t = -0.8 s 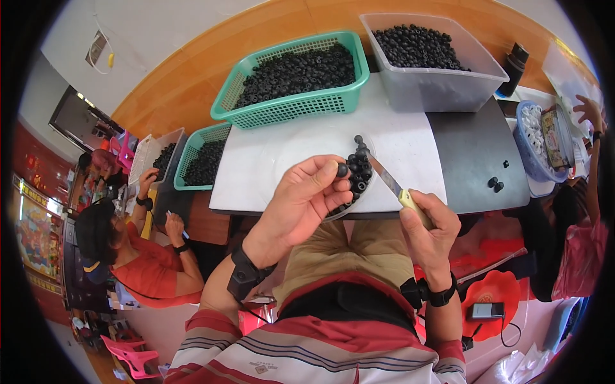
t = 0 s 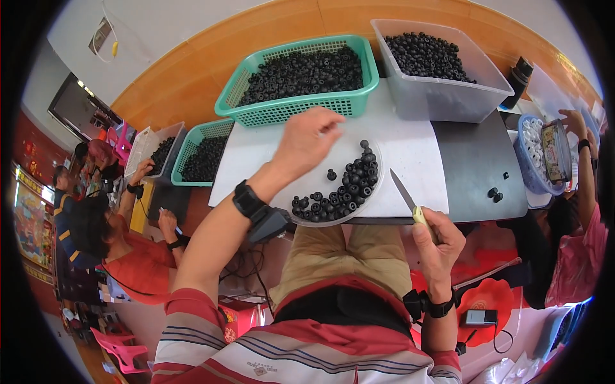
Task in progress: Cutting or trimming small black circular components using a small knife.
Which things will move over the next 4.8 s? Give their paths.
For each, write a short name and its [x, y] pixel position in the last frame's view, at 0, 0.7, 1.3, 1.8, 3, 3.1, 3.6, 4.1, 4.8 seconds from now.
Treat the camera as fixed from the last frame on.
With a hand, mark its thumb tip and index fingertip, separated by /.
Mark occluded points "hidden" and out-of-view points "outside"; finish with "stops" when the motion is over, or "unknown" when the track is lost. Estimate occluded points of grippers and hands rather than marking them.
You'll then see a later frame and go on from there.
small knife with pale yellow handle: [415, 210] [420, 215] [412, 208] [386, 202] [392, 199] [396, 198] [412, 200] [424, 205] [421, 204]
small black round component: [368, 152] [361, 152] [354, 151] hidden [360, 192] [360, 192] hidden hidden hidden
left hand: [335, 128]/[336, 113] [358, 150]/[359, 141] [353, 152]/[354, 147] [344, 165]/[351, 162] [344, 190]/[360, 183] [344, 190]/[356, 184] [282, 88]/[279, 81] [358, 152]/[360, 143] [358, 150]/[360, 142]
right hand: [412, 227]/[421, 212] [417, 231]/[423, 217] [411, 223]/[416, 209] [386, 218]/[394, 201] [389, 220]/[401, 199] [394, 214]/[405, 196] [411, 217]/[417, 203] [423, 221]/[427, 207] [420, 219]/[425, 205]

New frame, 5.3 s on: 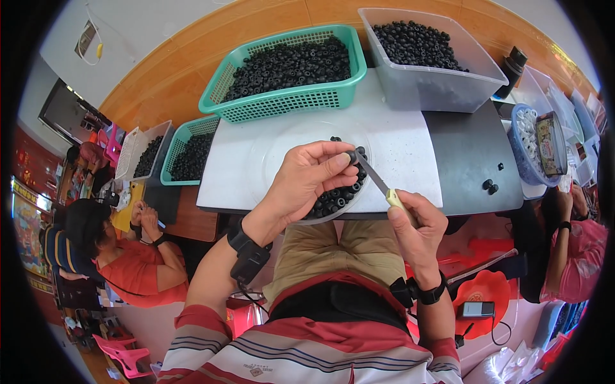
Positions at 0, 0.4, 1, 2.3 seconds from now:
small knife with pale yellow handle: [389, 194] [381, 196] [390, 196] [404, 200]
small black round component: [352, 157] [351, 166] [349, 181] hidden
left hand: [342, 158]/[351, 148] [341, 166]/[353, 161] [334, 180]/[344, 175] [279, 69]/[276, 61]
right hand: [389, 210]/[396, 194] [380, 213]/[389, 195] [390, 213]/[398, 193] [402, 218]/[410, 201]

